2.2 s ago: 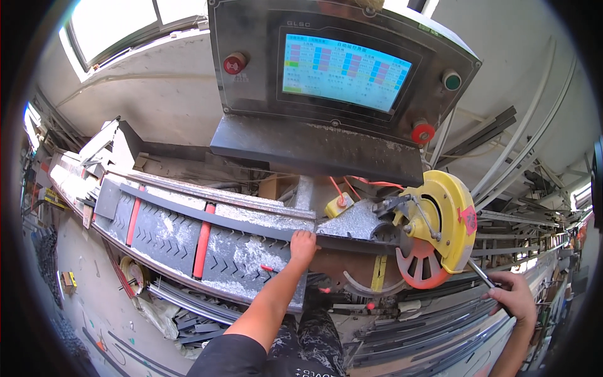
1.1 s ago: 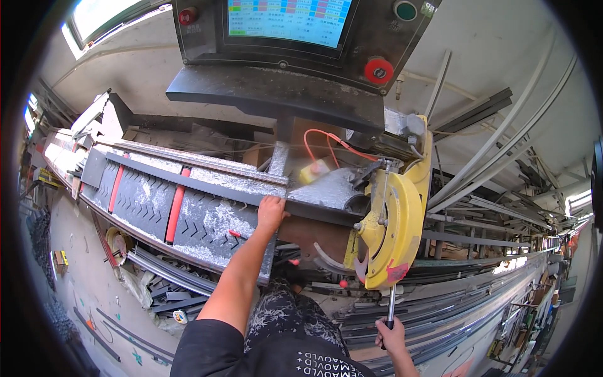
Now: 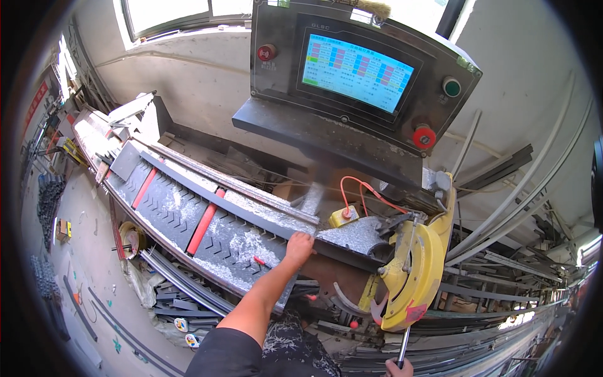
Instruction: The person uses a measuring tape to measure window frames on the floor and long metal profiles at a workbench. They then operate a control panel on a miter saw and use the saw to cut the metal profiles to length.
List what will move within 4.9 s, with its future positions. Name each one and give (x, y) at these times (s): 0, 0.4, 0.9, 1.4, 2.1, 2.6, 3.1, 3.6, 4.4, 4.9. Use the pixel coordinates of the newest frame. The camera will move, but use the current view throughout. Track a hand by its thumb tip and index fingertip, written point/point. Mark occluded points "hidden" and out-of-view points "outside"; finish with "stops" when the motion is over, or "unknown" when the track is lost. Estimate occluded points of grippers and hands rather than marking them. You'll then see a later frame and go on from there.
yellow miter saw head with handle: (412, 271) (412, 274) (410, 274) (395, 272) (419, 262) (439, 241) stops
dark gray metal profile: (253, 221) (253, 221) (251, 219) (253, 220) (261, 225) (210, 289) (181, 363) (176, 341) (177, 334) (175, 322)
left hand: (315, 252)/(312, 243) (315, 253)/(312, 241) (315, 253)/(312, 243) (312, 253)/(309, 242) (305, 253)/(305, 243) (291, 312)/(278, 307) (235, 369)/(221, 358) (187, 346)/(180, 335) (184, 323)/(165, 310) (204, 343)/(189, 333)
right hand: (389, 361)/(392, 363) (389, 362)/(391, 362) (384, 360)/(387, 361) (372, 354)/(374, 355) (420, 360)/(435, 349) (485, 317)/(500, 304) (283, 344)/(271, 335) (178, 361)/(166, 352) (354, 347)/(356, 343) (412, 282)/(415, 277)

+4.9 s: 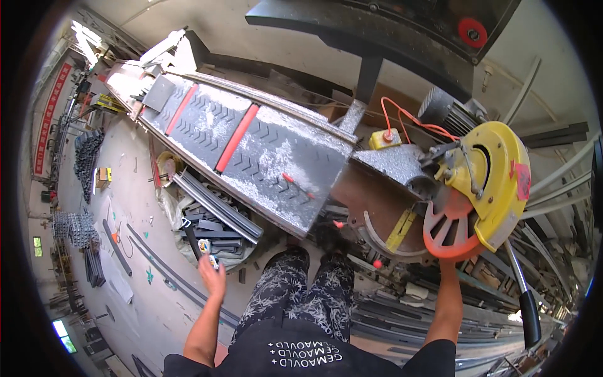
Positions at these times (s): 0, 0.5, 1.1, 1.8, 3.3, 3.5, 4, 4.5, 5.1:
dark gray metal profile: hidden hidden hidden hidden (279, 137) (279, 136) (277, 134) (287, 135) (298, 140)
left hand: (220, 265)/(207, 254) (247, 171)/(248, 159) outside outside (265, 138)/(268, 131) (268, 132)/(270, 130) (325, 168)/(328, 151) (345, 179)/(346, 164) (346, 177)/(345, 163)
right hand: (446, 232)/(451, 226) (432, 219)/(436, 215) (434, 219)/(437, 218) (434, 224)/(436, 223) (403, 207)/(400, 206) (403, 204)/(400, 203) (403, 202)/(399, 202) (383, 205)/(381, 206) (534, 308)/(542, 294)

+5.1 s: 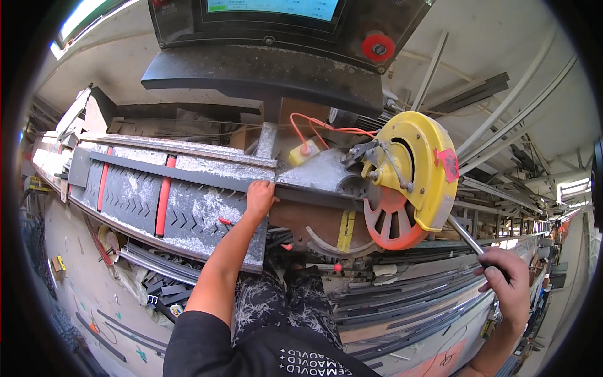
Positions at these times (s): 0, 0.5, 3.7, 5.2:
yellow miter saw head with handle: (415, 174) (417, 174) (418, 167) (365, 203)
dark gray metal profile: (221, 182) (219, 181) (200, 177) (218, 180)
right hand: (496, 265)/(501, 249) (489, 278)/(482, 262) (497, 265)/(490, 248) (367, 307)/(369, 310)

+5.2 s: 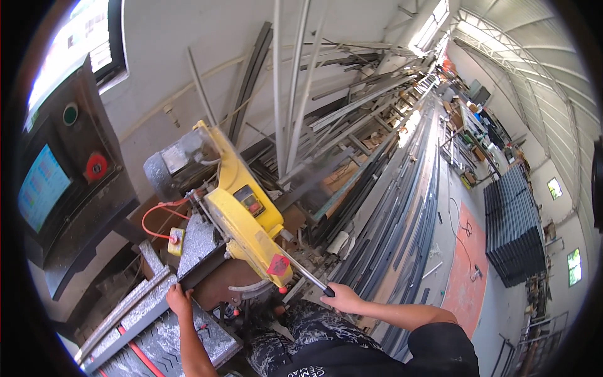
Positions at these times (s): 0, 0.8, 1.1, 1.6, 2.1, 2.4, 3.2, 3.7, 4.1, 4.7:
yellow miter saw head with handle: (247, 231) (248, 235) (242, 218) (222, 192) stops
dark gray metal profile: (151, 316) (152, 316) (160, 322) (182, 371) outside outside outside outside outside hidden
red marker pen: (190, 337) (190, 337) (190, 337) (190, 337) (190, 337) (190, 337) (190, 337) (188, 339) outside hidden
left hand: (190, 292)/(181, 290) (189, 292)/(179, 289) (200, 302)/(189, 296) (235, 335)/(222, 342) outside outside outside outside outside outside
right hand: (322, 299)/(329, 297) (316, 299)/(322, 295) (325, 282)/(333, 261) (284, 296)/(267, 279) (262, 360)/(243, 363) outside outside (196, 327)/(195, 323) outside unknown

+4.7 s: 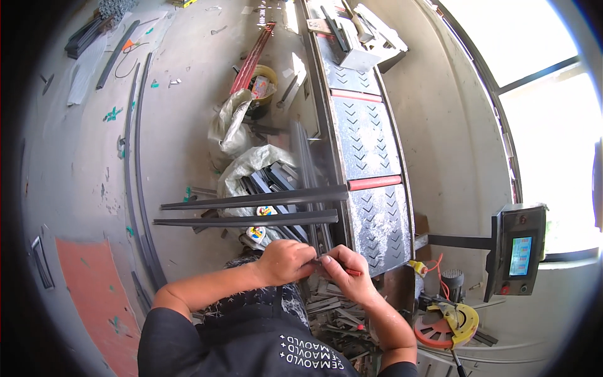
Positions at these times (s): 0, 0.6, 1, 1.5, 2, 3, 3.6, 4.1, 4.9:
red marker pen: (339, 269) (376, 212) (347, 192) (363, 196) (372, 260) (374, 310) (366, 272) (376, 270) (376, 270)
left hand: (314, 268)/(309, 260) (315, 207)/(313, 190) (317, 208)/(308, 196) (314, 206)/(307, 197) (324, 224)/(323, 213) (363, 305)/(360, 299) (363, 261)/(365, 259) (428, 322)/(425, 330) (470, 315)/(475, 304)
right hand: (328, 259)/(326, 261) (364, 212)/(367, 210) (335, 194)/(343, 193) (355, 195)/(360, 196) (361, 254)/(361, 251) (362, 343)/(360, 340) (425, 315)/(424, 314) (509, 262)/(520, 260) (505, 264)/(517, 261)

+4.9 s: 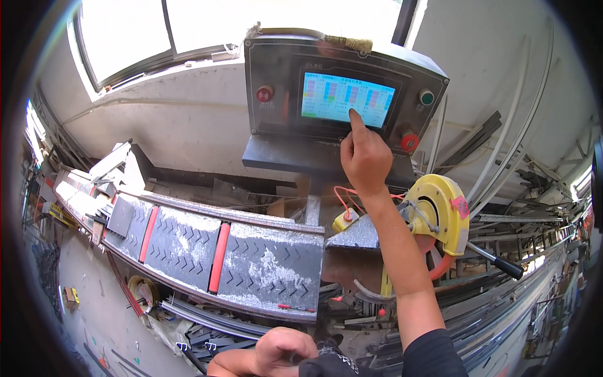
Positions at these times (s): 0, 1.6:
left hand: (319, 367)/(308, 352) outside
right hand: (354, 136)/(355, 109) (343, 359)/(342, 354)

